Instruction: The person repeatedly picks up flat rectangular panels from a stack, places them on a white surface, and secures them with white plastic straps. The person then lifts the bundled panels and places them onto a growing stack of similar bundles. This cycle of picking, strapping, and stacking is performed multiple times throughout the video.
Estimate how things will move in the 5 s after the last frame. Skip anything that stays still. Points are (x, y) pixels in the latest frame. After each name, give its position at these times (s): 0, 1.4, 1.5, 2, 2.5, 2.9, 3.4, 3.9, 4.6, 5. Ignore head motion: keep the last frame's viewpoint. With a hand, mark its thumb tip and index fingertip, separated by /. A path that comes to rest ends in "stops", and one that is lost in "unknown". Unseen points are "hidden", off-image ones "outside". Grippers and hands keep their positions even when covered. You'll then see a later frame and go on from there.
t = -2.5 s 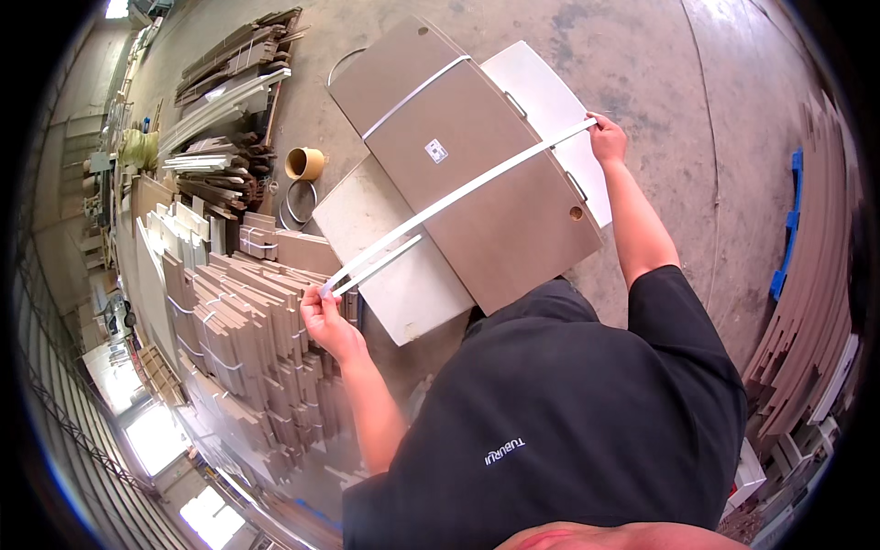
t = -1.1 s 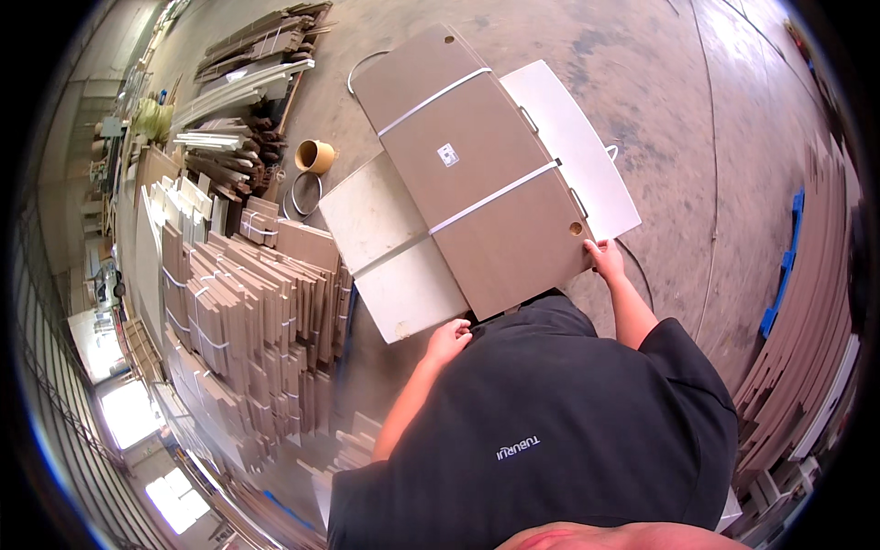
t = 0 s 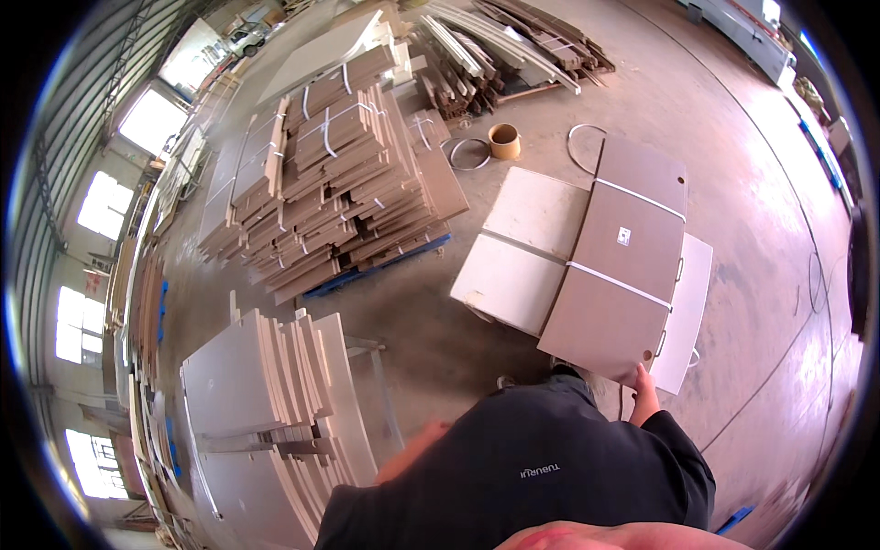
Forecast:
strapped bundle of brown panels: (622, 258) (580, 268) (573, 275) (506, 304) (411, 247) (373, 167) (341, 99) (332, 119) (320, 111) (321, 117)
white plastic strap: (620, 280) (576, 272) (565, 281) (486, 326) (387, 286) (341, 268) (320, 183) (331, 123) (316, 110) (312, 115)
left hand: (456, 426)/(455, 428) (511, 319)/(512, 321) (498, 330)/(499, 332) (413, 391)/(416, 392) (327, 372)/(328, 366) (291, 323)/(306, 308) (291, 240)/(307, 225) (307, 179)/(318, 176) (300, 171)/(309, 174) (309, 225)/(317, 225)
right hand: (639, 361)/(638, 374) (614, 327)/(603, 341) (632, 307)/(620, 322) (612, 273)/(597, 287) (544, 217)/(526, 217) (472, 133)/(465, 131) (386, 53)/(382, 57) (352, 72)/(370, 61) (370, 122)/(372, 130) (367, 145)/(370, 154)

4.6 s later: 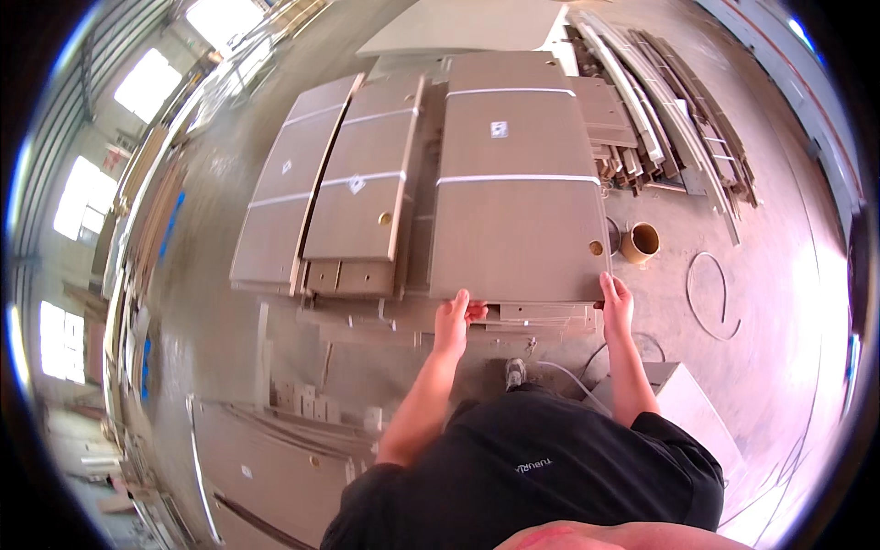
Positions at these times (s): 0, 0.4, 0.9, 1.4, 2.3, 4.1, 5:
plain brown panel: (275, 474) (275, 474) (275, 474) (287, 489) (303, 505) outside outside
left hand: (464, 292)/(476, 300) (455, 387)/(465, 385) (403, 516)/(409, 508) outside/(377, 549) outside outside outside
right hand: (607, 275)/(599, 281) (584, 304)/(574, 308) (380, 467)/(389, 468) (353, 504)/(371, 504) (526, 513)/(533, 503) outside outside

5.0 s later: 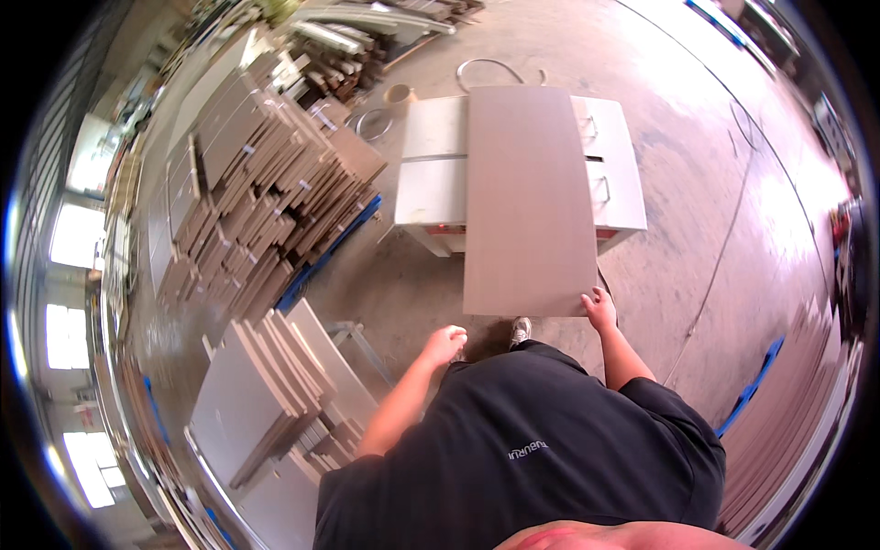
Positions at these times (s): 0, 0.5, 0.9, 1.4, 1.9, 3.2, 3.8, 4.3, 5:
plain brown panel: (529, 199) (478, 202) (478, 202) (478, 202) (478, 202) hidden hidden hidden hidden
brown panel with label and holes: (236, 406) (236, 406) (231, 410) (252, 395) (300, 344) (525, 193) (526, 189) (528, 194) (543, 215)
left hand: (464, 335)/(464, 331) (343, 383)/(348, 380) (284, 404)/(289, 393) (345, 365)/(358, 359) (332, 399)/(341, 388) (476, 199)/(473, 189) (478, 183)/(470, 159) (477, 187)/(473, 168) (487, 214)/(484, 192)
right hand: (583, 297)/(594, 290) (538, 308)/(540, 308) (473, 293)/(478, 293) (317, 319)/(328, 322) (413, 259)/(430, 272) (528, 323)/(532, 341) (515, 321)/(516, 324) (558, 327)/(541, 324) (576, 358)/(558, 360)

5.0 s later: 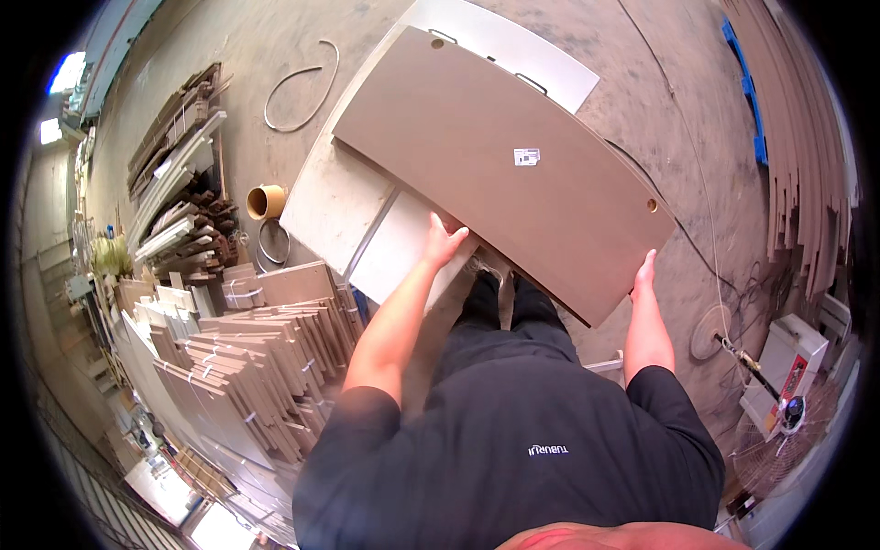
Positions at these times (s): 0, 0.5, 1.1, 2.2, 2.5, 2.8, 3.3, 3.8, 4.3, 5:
brown panel with label and holes: (506, 172) (490, 153) (490, 153) (490, 153) (490, 153) (490, 153) (490, 153) (490, 153) (508, 161) (509, 163)
white plastic strap: (374, 231) (380, 233) (259, 246) (421, 139) (415, 153) (412, 136) (440, 117) stops
left hand: (463, 230)/(433, 211) (353, 278)/(358, 282) (293, 286)/(287, 271) (300, 264)/(290, 255) (317, 265)/(307, 256) (335, 262)/(323, 252) (407, 270)/(397, 251) (422, 283)/(421, 269) (406, 287)/(406, 274) (396, 297)/(394, 287)
right hand: (654, 248)/(637, 256) (633, 256)/(637, 253) (421, 227)/(407, 215) (523, 31)/(521, 28) (497, 59)/(494, 57) (496, 71)/(503, 65) (516, 92)/(520, 78) (613, 251)/(628, 244) (603, 278)/(617, 294) (614, 268)/(623, 286)

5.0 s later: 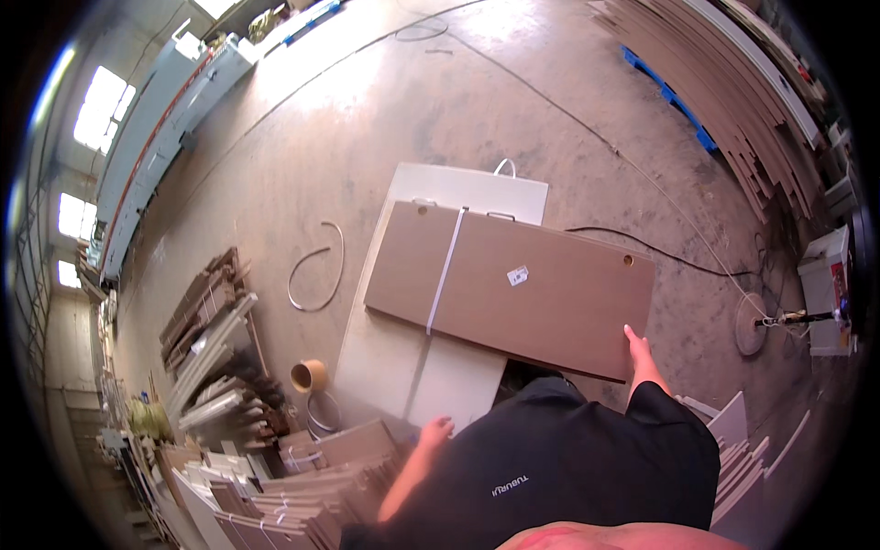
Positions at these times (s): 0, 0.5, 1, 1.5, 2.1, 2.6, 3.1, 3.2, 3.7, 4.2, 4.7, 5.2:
brown panel with label and holes: (509, 286) (498, 295) (443, 276) (424, 270) stops
white plastic strap: (445, 269) (445, 269) (373, 252) (354, 247) stops
white plastic strap: hidden (417, 395) (417, 395) (417, 395) (412, 404) (437, 307) (447, 285) (440, 279) (440, 307) (442, 274) stops
left hand: (453, 424)/(449, 417) (457, 421)/(454, 416) (464, 429)/(461, 422) (446, 430)/(445, 430) (384, 439)/(378, 439) (412, 370)/(407, 355) (368, 410)/(359, 411) (369, 400)/(358, 401) (384, 378)/(368, 381) (410, 352)/(391, 355) (496, 327)/(481, 326) (540, 361)/(527, 363)
right hand: (626, 327)/(642, 337) (614, 348)/(621, 348) (546, 313)/(557, 319) (544, 314)/(548, 313) (598, 332)/(599, 329) (439, 331)/(428, 332) (499, 171)/(496, 170) (489, 165)/(485, 162) (467, 210)/(466, 208) (504, 209)/(506, 207) (523, 234)/(532, 229) (519, 232)/(531, 227)

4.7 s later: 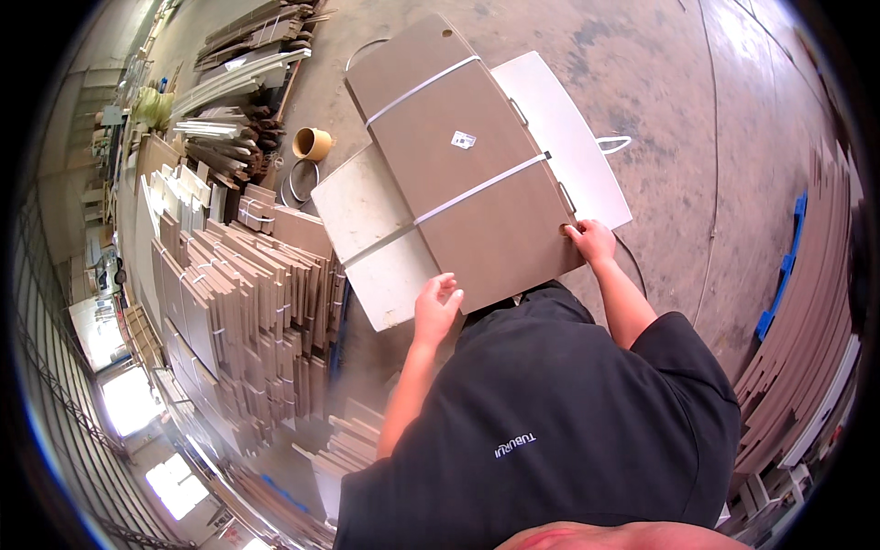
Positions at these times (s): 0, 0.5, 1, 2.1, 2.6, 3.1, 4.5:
brown panel with label and holes: (463, 162) (465, 161) (470, 154) (463, 179) (452, 240) (429, 316) (182, 283)
white plastic strap: (421, 87) (421, 87) (421, 87) (422, 89) (430, 140) (403, 220) (128, 229)
white plastic strap: (481, 187) (481, 187) (481, 187) (466, 188) (452, 262) (427, 347) (232, 341)
left hand: (460, 292)/(451, 276) (467, 339)/(459, 328) (504, 400)/(508, 401) (482, 285)/(485, 278) (446, 370)/(449, 365) (426, 447)/(437, 438) (259, 392)/(256, 370)
right hand: (569, 229)/(580, 231) (569, 221)/(583, 227) (576, 223)/(590, 226) (558, 244)/(576, 255) (504, 215)/(516, 226) (454, 208)/(465, 216) (119, 281)/(125, 271)

